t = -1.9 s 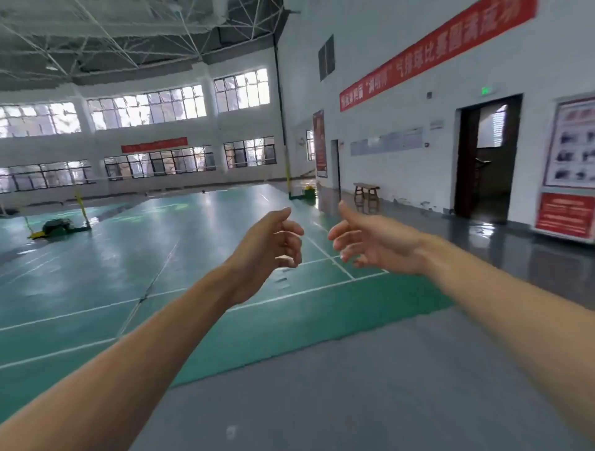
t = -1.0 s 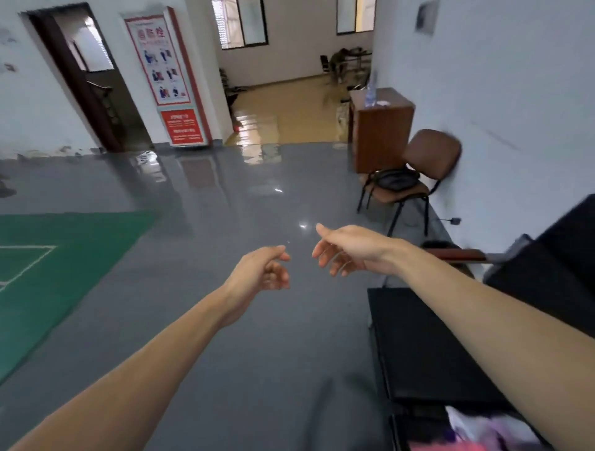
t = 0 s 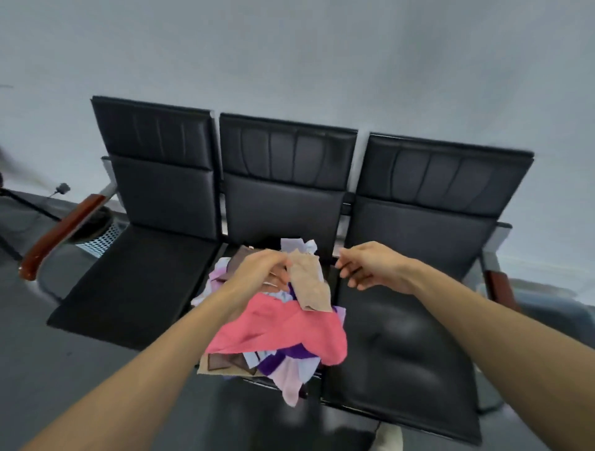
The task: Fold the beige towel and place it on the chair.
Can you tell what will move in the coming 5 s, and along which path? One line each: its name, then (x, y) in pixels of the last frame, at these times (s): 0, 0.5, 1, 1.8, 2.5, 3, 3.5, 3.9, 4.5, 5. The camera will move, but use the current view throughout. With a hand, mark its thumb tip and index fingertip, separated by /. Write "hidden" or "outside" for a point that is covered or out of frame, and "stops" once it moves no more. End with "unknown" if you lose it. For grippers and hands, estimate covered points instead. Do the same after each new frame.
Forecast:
beige towel: (309, 281) (309, 281) (309, 281) (309, 281) (309, 281) (306, 281) (366, 314) (394, 351) (388, 344) (400, 316)
left hand: (285, 256)/(292, 267) (386, 288)/(390, 293) (376, 295)/(380, 301) (376, 294)/(377, 301) (319, 325)/(320, 327) (307, 318)/(303, 313) (362, 340)/(364, 340) (375, 366)/(384, 358) (362, 347)/(364, 349) (366, 340)/(372, 340)
right hand: (338, 249)/(337, 270) (421, 280)/(418, 294) (393, 298)/(391, 306) (384, 292)/(380, 299) (337, 333)/(335, 334) (316, 314)/(316, 326) (374, 346)/(368, 345) (423, 372)/(415, 358) (433, 363)/(426, 363) (446, 362)/(441, 357)

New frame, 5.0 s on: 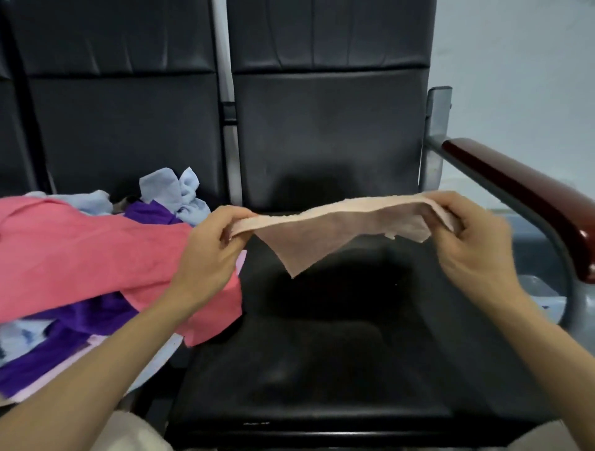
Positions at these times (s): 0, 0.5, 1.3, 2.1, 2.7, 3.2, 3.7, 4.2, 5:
beige towel: (335, 225) (349, 359) (352, 337) (308, 323) (314, 327) (326, 334) (321, 325) (339, 326) (435, 323)
left hand: (248, 225)/(258, 217) (278, 334)/(253, 333) (276, 298)/(273, 288) (252, 298)/(255, 256) (269, 277)/(289, 270) (341, 298)/(346, 283) (299, 326)/(298, 308) (327, 342)/(325, 306) (371, 296)/(371, 279)
right hand: (423, 211)/(410, 202) (412, 344)/(440, 344) (410, 305)/(409, 290) (347, 348)/(350, 309) (372, 321)/(376, 312) (359, 326)/(361, 321) (339, 322)/(344, 303) (363, 342)/(352, 308) (439, 306)/(427, 282)

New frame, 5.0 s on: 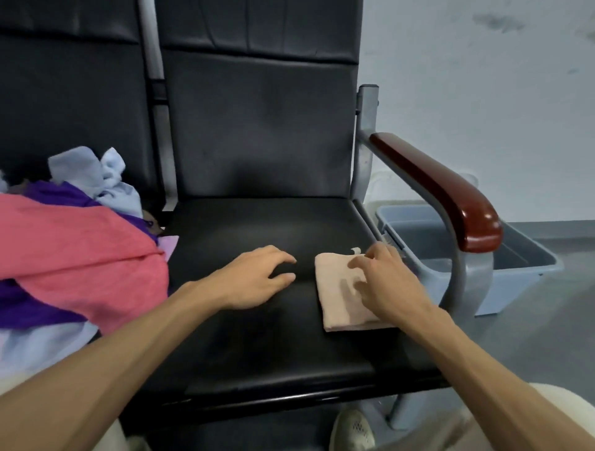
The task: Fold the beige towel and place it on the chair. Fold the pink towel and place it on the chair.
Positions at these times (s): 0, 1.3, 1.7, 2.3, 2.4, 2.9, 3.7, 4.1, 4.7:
beige towel: (349, 293) hidden (359, 286) stops
pink towel: (70, 253) outside (35, 246) (198, 312) (201, 308) (213, 301) (250, 252) (241, 264) (241, 271)
left hand: (295, 273)/(297, 258) outside (80, 194)/(104, 192) (214, 297)/(222, 264) (212, 287)/(220, 260) (234, 273)/(227, 258) (206, 205)/(204, 206) (188, 244)/(206, 219) (193, 243)/(210, 202)
right hand: (355, 279)/(347, 258) outside (112, 164)/(118, 169) (240, 304)/(248, 298) (246, 307)/(249, 311) (258, 270)/(247, 275) (316, 197)/(332, 178) (287, 239)/(295, 244) (284, 265)/(299, 260)

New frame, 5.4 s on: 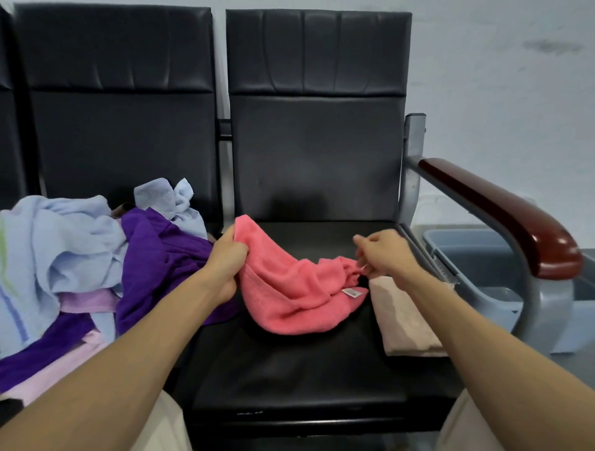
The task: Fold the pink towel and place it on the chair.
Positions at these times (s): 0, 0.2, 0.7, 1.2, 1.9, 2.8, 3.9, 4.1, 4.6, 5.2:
pink towel: (297, 288) (295, 291) (301, 291) (305, 235) (305, 183) (319, 198) (319, 231) (307, 226) (290, 254) (287, 320)
left hand: (242, 254)/(259, 228) (245, 256)/(254, 246) (251, 246)/(260, 243) (228, 192)/(232, 186) (117, 19)/(113, 40) (140, 21)/(151, 50) (103, 73)/(148, 87) (104, 95)/(128, 88) (71, 68)/(92, 78) (194, 254)/(210, 247)
right hand: (358, 237)/(356, 258) (327, 266)/(340, 275) (351, 230)/(340, 236) (389, 135)/(379, 147) outside (532, 24)/(491, 40) (471, 100)/(476, 72) (479, 85)/(470, 69) (462, 77)/(449, 81) (378, 259)/(367, 256)

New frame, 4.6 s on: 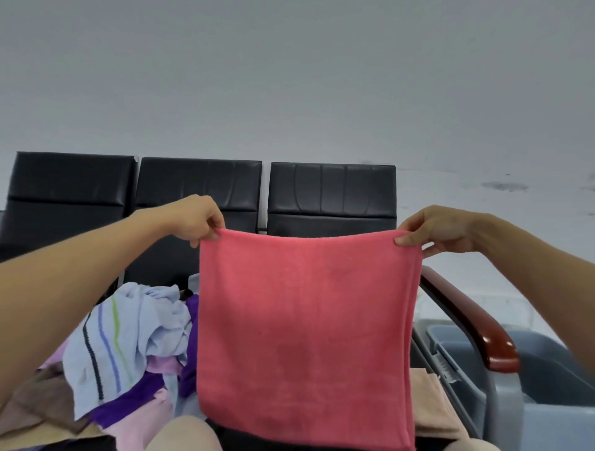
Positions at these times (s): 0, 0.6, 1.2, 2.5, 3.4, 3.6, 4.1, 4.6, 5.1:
pink towel: (309, 337) (299, 370) (295, 391) (286, 389) (343, 386) (352, 394) (342, 392) (320, 391) (368, 346)
left hand: (211, 236)/(220, 241) (239, 334)/(250, 329) (230, 390)/(239, 390) (240, 355)/(234, 353) (345, 360)/(338, 348) (365, 373)/(355, 363) (303, 396)/(289, 383) (297, 393)/(288, 387) (328, 341)/(328, 329)
right hand: (396, 248)/(393, 246) (372, 347)/(364, 344) (369, 420)/(369, 420) (308, 439)/(294, 403) (374, 392)/(371, 392) (383, 393)/(388, 403) (360, 416)/(382, 426) (337, 409)/(342, 407) (373, 351)/(379, 341)

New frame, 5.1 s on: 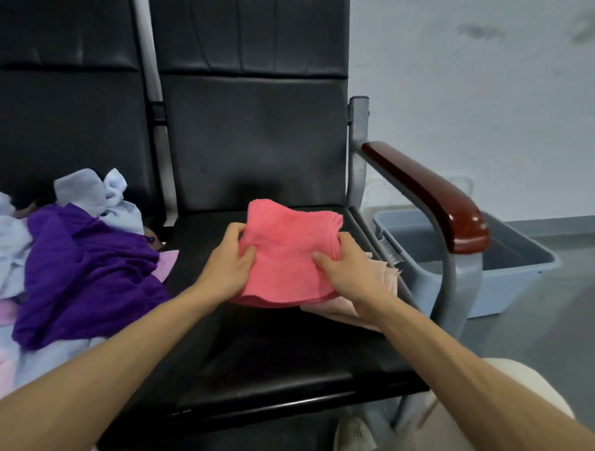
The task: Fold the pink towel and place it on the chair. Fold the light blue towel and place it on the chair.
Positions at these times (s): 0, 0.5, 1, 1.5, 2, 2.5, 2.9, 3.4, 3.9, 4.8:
pink towel: (288, 256) (365, 272) (350, 287) (204, 272) stops
light blue striped towel: (11, 246) (11, 246) (11, 246) (11, 246) outside outside outside outside (226, 283) (263, 299)
left hand: (252, 245)/(253, 230) (322, 263)/(315, 255) (310, 283)/(295, 266) (86, 256)/(97, 241) outside outside outside outside (229, 222)/(246, 235) (227, 280)/(230, 272)
right hand: (313, 250)/(320, 238) (388, 293)/(387, 280) (382, 266)/(380, 247) (141, 264)/(145, 249) outside outside outside outside (285, 140)/(270, 134) (329, 248)/(330, 253)

